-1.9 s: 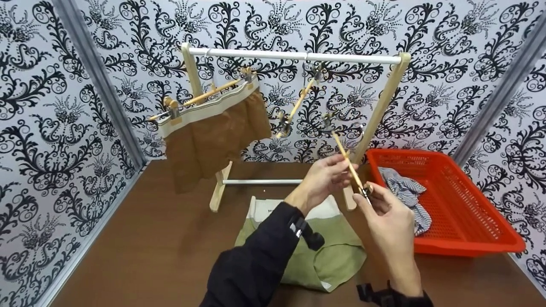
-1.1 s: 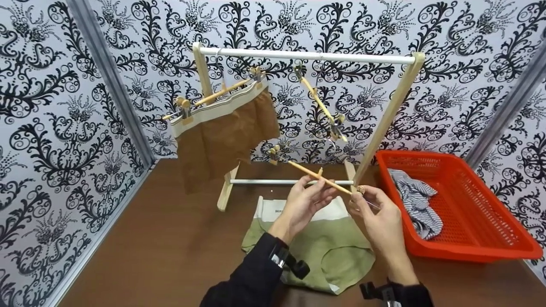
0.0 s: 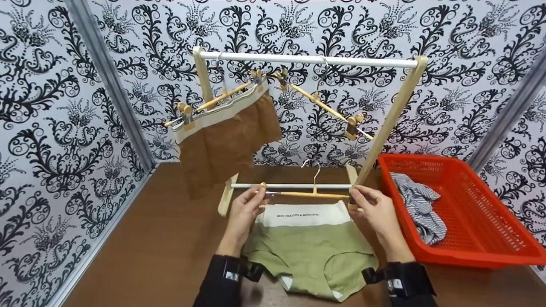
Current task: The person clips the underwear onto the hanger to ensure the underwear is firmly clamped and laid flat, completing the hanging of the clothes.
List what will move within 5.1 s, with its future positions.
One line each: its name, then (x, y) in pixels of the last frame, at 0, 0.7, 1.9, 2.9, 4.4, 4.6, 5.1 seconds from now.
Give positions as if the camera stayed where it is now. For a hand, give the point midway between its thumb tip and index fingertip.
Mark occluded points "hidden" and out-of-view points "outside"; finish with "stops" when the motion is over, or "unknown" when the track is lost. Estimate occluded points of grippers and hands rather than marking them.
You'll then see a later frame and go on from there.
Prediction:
wooden clip hanger: (312, 195) (307, 202) (304, 205) (307, 203) stops
green underwear with white waistband: (311, 249) (311, 249) (311, 249) (311, 249) (299, 247) (297, 247) (292, 247)
left hand: (267, 193) (263, 201) (265, 207) (269, 229) (269, 221) stops
right hand: (354, 192) (344, 198) (339, 198) (339, 210) (282, 206) (274, 202) (270, 208)

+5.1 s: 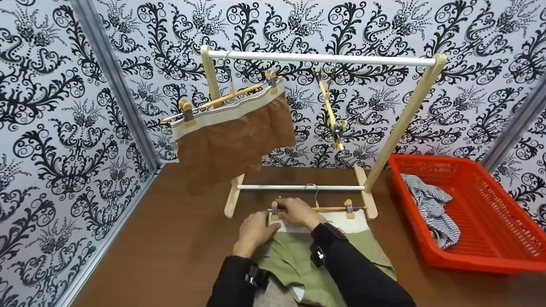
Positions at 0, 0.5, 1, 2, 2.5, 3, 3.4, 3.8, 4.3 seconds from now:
left hand: (277, 225) (277, 224) (273, 223) (273, 215) (281, 217) (281, 216) (276, 213) stops
right hand: (277, 210) (276, 210) (280, 204) stops

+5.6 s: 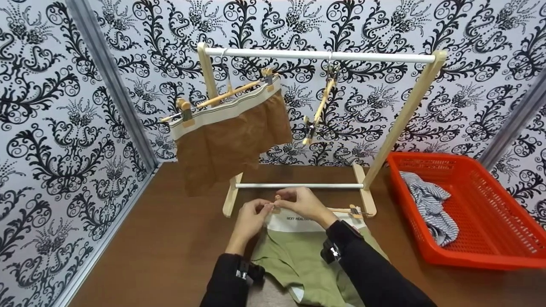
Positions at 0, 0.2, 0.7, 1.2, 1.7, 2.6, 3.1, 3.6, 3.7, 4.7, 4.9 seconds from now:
wooden clip hanger: (328, 209) (329, 209) (311, 209) stops
green underwear with white waistband: (309, 253) (310, 253) (312, 253) (321, 256) (321, 256) (321, 256) (333, 257) (341, 256) (342, 256) (336, 255) (336, 255)
left hand: (274, 208) (273, 208) (270, 208) (275, 205) (294, 203) (346, 219) (357, 218) (363, 223) (360, 221) (358, 201) (358, 202)
right hand: (278, 201) (280, 200) (296, 194) (338, 198) (364, 205) (361, 220) (363, 230) (366, 234) (367, 232) (361, 210) (363, 206)

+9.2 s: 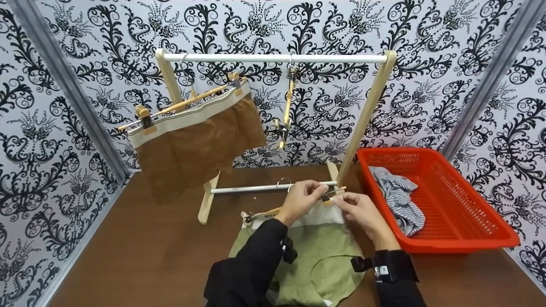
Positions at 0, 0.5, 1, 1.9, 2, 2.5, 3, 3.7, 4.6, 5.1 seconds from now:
wooden clip hanger: (286, 206) (285, 207) (285, 205) (287, 209) (287, 210) (289, 215) (295, 217) (293, 213) (298, 197) (307, 186)
green underwear with white waistband: (307, 251) (307, 251) (306, 251) (305, 252) (305, 252) (305, 255) (303, 258) (304, 256) (301, 245) (308, 230)
left hand: (328, 192) (327, 191) (325, 187) (330, 195) (329, 198) (327, 202) (300, 217) (286, 219) (287, 203) (292, 186)
right hand: (334, 203) (334, 202) (335, 202) (338, 194) (338, 195) (340, 200) (336, 208) (326, 216) (343, 191) (347, 193)

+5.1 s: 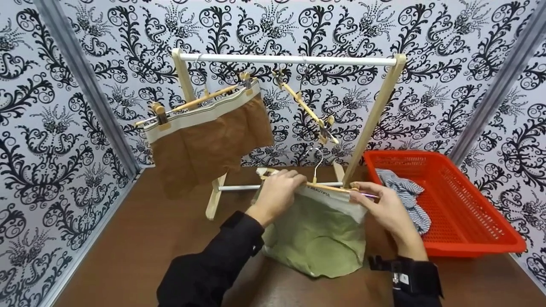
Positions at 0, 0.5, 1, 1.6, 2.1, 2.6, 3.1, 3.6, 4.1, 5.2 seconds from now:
wooden clip hanger: (314, 185) (325, 179) (335, 176) (346, 161) (351, 158) (353, 154) (366, 119) (370, 99) (369, 105) (379, 109)
green underwear with white waistband: (314, 229) (324, 224) (333, 220) (342, 202) (352, 203) (353, 191) (367, 163) (373, 153) (369, 160) (363, 156)
left hand: (299, 185) (313, 177) (322, 170) (305, 151) (324, 135) (335, 124) (346, 93) (342, 80) (343, 84) (347, 126)
right hand: (353, 193) (365, 196) (368, 186) (382, 178) (382, 180) (380, 176) (392, 138) (401, 111) (396, 114) (412, 151)

